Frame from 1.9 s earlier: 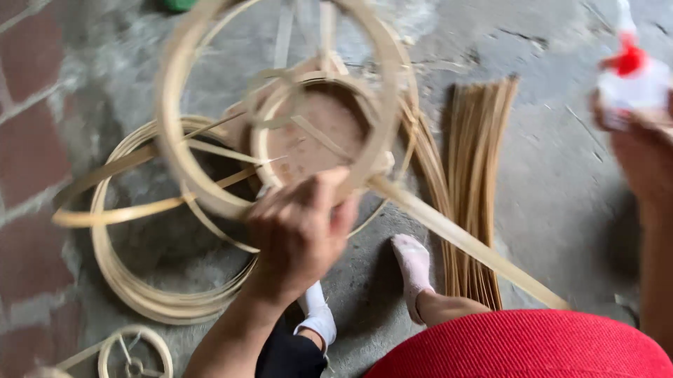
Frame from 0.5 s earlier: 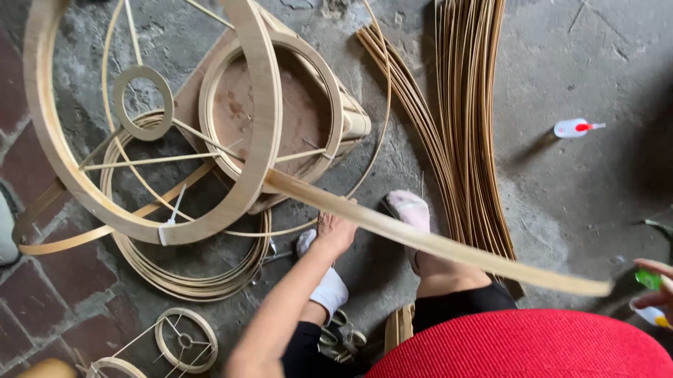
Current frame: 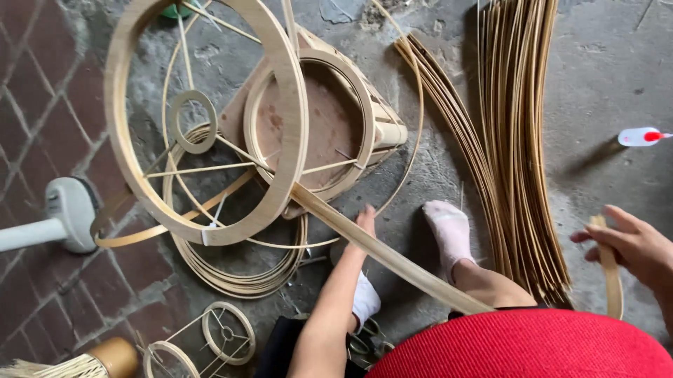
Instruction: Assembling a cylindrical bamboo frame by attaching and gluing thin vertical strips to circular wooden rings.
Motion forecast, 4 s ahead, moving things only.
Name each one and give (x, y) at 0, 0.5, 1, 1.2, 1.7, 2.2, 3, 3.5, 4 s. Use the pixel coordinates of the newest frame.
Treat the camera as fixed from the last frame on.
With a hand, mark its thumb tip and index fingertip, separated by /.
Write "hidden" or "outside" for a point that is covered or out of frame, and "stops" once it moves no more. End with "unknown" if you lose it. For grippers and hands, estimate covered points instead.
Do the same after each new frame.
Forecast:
wooden ring lampshade frame: (242, 121) (242, 121) (242, 121) (242, 121) (242, 121) (242, 121) (245, 141) (254, 141) (253, 141)
wide flat bamboo strip: (452, 294) (438, 314) (476, 240) (478, 259) (471, 271) (491, 276) (490, 245) (493, 246) (498, 251)
large thin bamboo hoop: (292, 105) (302, 89) (290, 80) (285, 75) (274, 59) (285, 66) (322, 113) (321, 121) (316, 120)
left hand: (365, 208)/(366, 208) (372, 245)/(376, 226) (360, 249)/(362, 236) (358, 259)/(361, 243) (338, 231)/(349, 219) (330, 220)/(350, 204) (334, 224)/(342, 210) (351, 192)/(348, 180) (357, 177)/(358, 166)
right hand: (592, 225)/(602, 212) (459, 170)/(446, 174) (412, 169)/(396, 163) (394, 180)/(381, 176) (390, 178)/(377, 180) (386, 178)/(377, 176) (407, 192)/(383, 162) (408, 162)/(403, 171) (402, 192)/(387, 164)

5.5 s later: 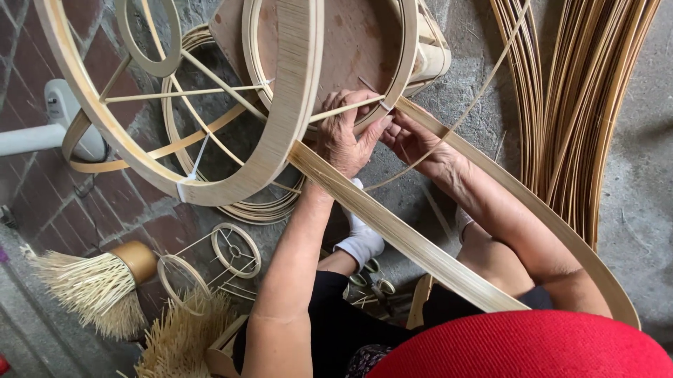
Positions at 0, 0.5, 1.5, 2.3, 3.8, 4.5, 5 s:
wooden ring lampshade frame: (242, 79) (239, 83) (244, 80) (248, 82) outside stops
wide flat bamboo strip: (557, 229) (567, 233) (572, 243) (587, 242) outside stops
large thin bamboo hoop: (336, 47) (336, 47) (336, 47) (336, 47) (336, 47) outside outside
left hand: (388, 117)/(374, 95) (389, 119)/(375, 95) (391, 124)/(390, 107) (385, 121)/(408, 103) (329, 206)/(325, 184) (415, 194)/(408, 177) (400, 159)/(403, 127)
right hand: (398, 114)/(385, 102) (402, 112)/(389, 106) (481, 116)/(453, 110) (467, 150)/(444, 148) (592, 131)/(586, 115) (626, 117)/(622, 106) (644, 115)/(657, 109)

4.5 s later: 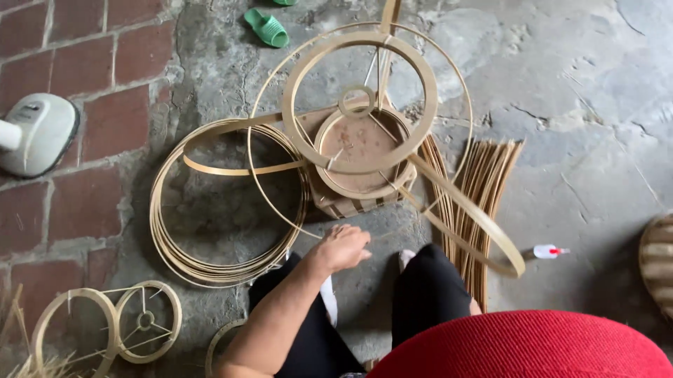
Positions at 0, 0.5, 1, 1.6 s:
large thin bamboo hoop: (360, 131) (387, 114) (377, 118) (368, 111)
left hand: (367, 258)/(361, 249) (364, 228)/(366, 211) (370, 231)/(371, 214) (367, 218)/(367, 202)
right hand: (458, 259)/(455, 255) (464, 269)/(468, 269) (474, 263)/(496, 256) (512, 253)/(515, 253)

